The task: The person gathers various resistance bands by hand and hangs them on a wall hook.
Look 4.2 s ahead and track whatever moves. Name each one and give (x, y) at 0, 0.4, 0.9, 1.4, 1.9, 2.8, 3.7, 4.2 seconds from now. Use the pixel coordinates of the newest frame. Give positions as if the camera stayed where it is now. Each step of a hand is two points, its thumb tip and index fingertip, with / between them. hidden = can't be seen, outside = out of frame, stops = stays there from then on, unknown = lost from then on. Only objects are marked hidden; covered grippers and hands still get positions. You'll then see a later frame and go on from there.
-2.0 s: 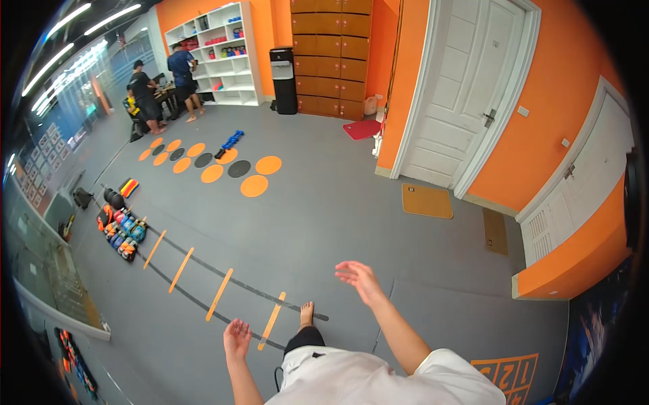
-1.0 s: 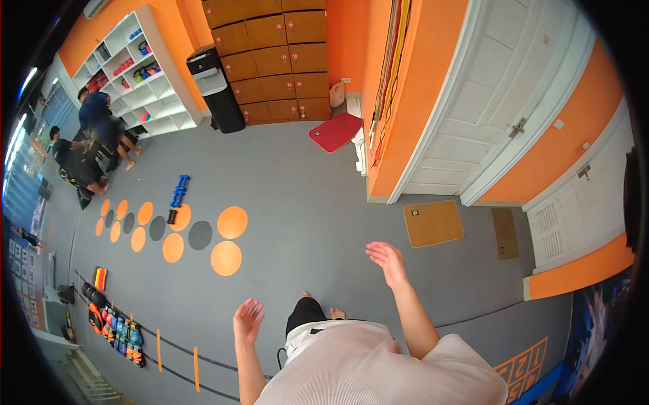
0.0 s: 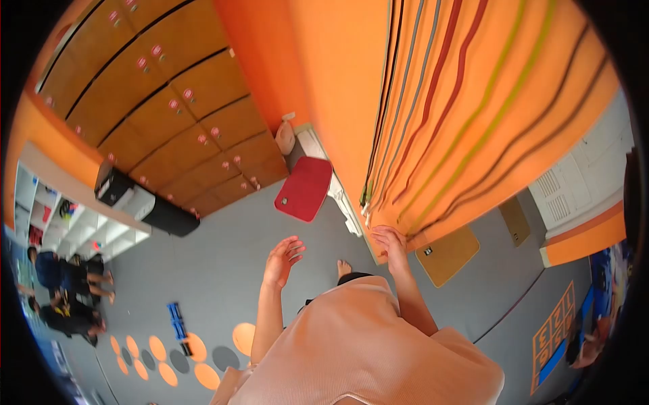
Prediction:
black resistance tube: (386, 96) (386, 96) (465, 79) (488, 59) (482, 25) (329, 302) (397, 387) outside
left hand: (287, 244)/(296, 240) (342, 124)/(347, 121) (382, 96)/(380, 93) (345, 134)/(353, 141) (351, 133)/(360, 138) (352, 245)/(352, 250) (466, 334)/(465, 339) (493, 371)/(492, 376)
right hand: (386, 232)/(378, 230) (381, 138)/(388, 133) (376, 126)/(380, 127) (348, 99)/(367, 98) unknown

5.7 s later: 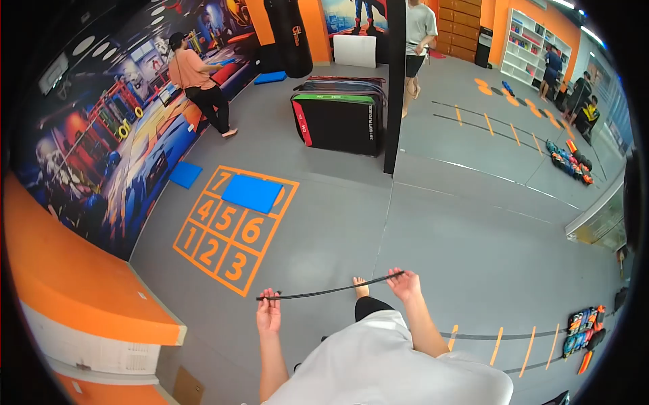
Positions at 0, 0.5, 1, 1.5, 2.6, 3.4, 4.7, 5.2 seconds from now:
black resistance tube: (340, 290) (321, 199) (304, 136) (315, 102) (327, 94) (343, 69) hidden hidden
left hand: (262, 300)/(261, 295) (237, 237)/(236, 233) (238, 164)/(241, 160) (259, 113)/(261, 112) (292, 99)/(292, 100) (330, 68)/(331, 70) (430, 154)/(428, 158) (447, 254)/(442, 266)
right hand: (404, 272)/(399, 270) (374, 179)/(371, 179) (350, 121)/(347, 120) (367, 100)/(365, 100) (369, 100)/(368, 102) (351, 84)/(351, 83) (357, 186)/(367, 185) (337, 271)/(351, 277)

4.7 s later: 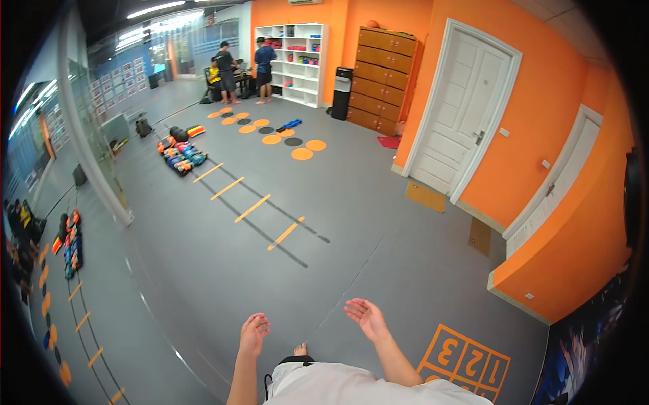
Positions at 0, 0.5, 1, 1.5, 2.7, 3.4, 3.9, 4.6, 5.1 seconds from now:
pale green resistance tube: hidden hidden hidden hidden (421, 78) (421, 78) (427, 76) (421, 62) (403, 59)
left hand: (258, 318)/(262, 317) (311, 229)/(316, 228) (293, 163)/(297, 163) (307, 124)/(312, 126) (349, 96)/(352, 98) (399, 87)/(401, 90) (421, 89)/(421, 88) (418, 77)/(419, 78) (411, 72)/(410, 73)
right hand: (365, 302)/(354, 302) (390, 255)/(379, 252) (364, 161)/(355, 161) (370, 135)/(364, 136) (377, 98)/(372, 99) (408, 96)/(406, 96) (416, 91)/(418, 92) (425, 51)/(425, 54) (401, 54)/(400, 59)

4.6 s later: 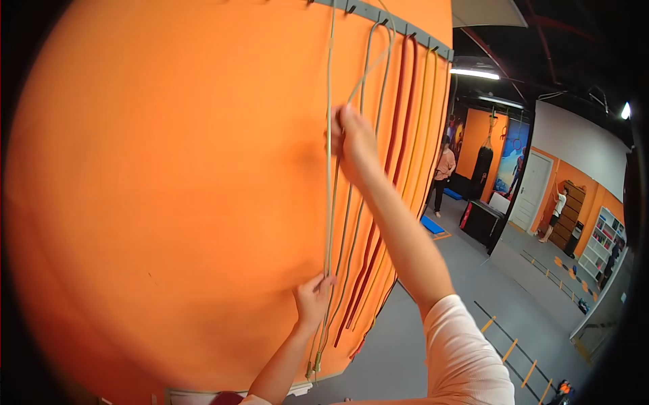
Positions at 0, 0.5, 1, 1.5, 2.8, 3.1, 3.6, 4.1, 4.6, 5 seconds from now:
pale green resistance tube: (332, 202) (448, 282) (477, 365) (500, 338) (505, 249) (500, 233) (494, 218) (487, 208) stops
left hand: (328, 278)/(331, 276) (408, 267)/(410, 274) (447, 362)/(443, 361) (445, 332)/(444, 332) (469, 246)/(470, 247) (473, 230)/(474, 231) (472, 214)/(472, 214) (463, 207)/(464, 208) (461, 200)/(461, 200) (465, 198)/(467, 198)
right hand: (347, 106)/(328, 120) (488, 279)/(455, 316) (485, 378)/(483, 381) (524, 346)/(522, 343) (519, 261)/(518, 259) (517, 245)/(516, 244) (507, 229)/(506, 229) (498, 213)/(498, 213) stops

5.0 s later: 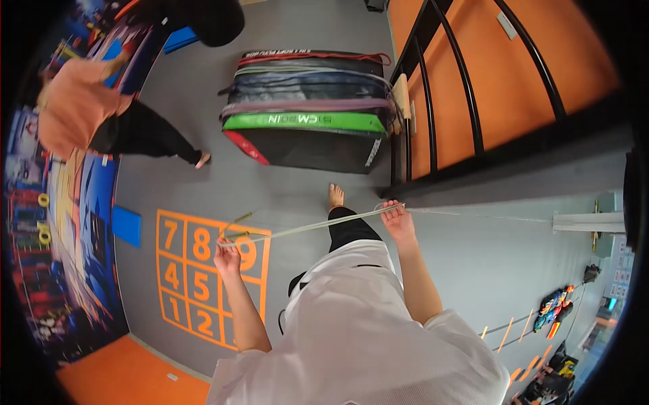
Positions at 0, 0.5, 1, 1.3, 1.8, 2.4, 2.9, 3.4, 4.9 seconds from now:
pale green resistance tube: (319, 225) (325, 146) (290, 123) (296, 120) (303, 118) (315, 116) (315, 116) (315, 116) hidden
left hand: (215, 245)/(217, 239) (229, 180)/(232, 177) (216, 127)/(220, 126) (221, 122)/(224, 123) (222, 124)/(223, 127) (203, 200)/(207, 204) (237, 94)/(238, 99) (381, 205)/(374, 209) outside
right hand: (400, 199)/(397, 197) (399, 133)/(396, 133) (392, 131)/(384, 129) (391, 132)/(383, 129) (386, 126)/(379, 123) (400, 141)/(387, 148) (355, 220)/(349, 217) (337, 315)/(337, 309) outside

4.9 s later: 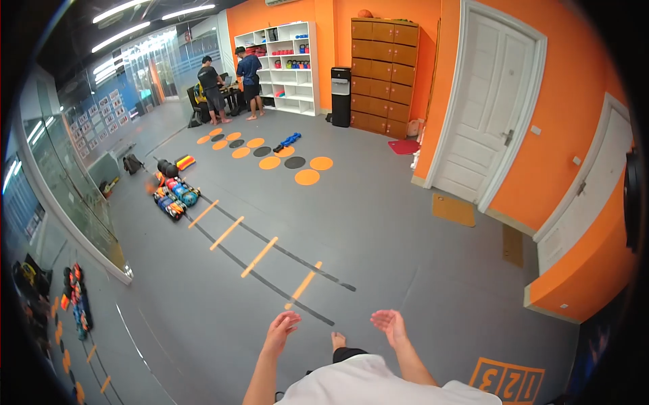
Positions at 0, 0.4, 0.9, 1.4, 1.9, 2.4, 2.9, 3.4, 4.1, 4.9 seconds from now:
gray resistance tube: hidden hidden hidden hidden (436, 83) (436, 83) (436, 83) (451, 71) (425, 60) (379, 112)
left hand: (288, 318)/(294, 314) (267, 231)/(271, 230) (305, 141)/(310, 144) (314, 114)/(317, 117) (332, 102)/(335, 104) (375, 91)/(377, 93) (404, 91)/(406, 93) (429, 83)/(432, 81) (423, 81)/(424, 82) (408, 113)/(408, 114)
right hand: (392, 310)/(379, 312) (348, 200)/(337, 204) (375, 151)/(366, 153) (369, 117)/(362, 119) (380, 100)/(377, 102) (405, 100)/(403, 101) (427, 78)/(433, 77) (432, 71)/(436, 73) (414, 40)/(415, 42) (352, 98)/(357, 96)

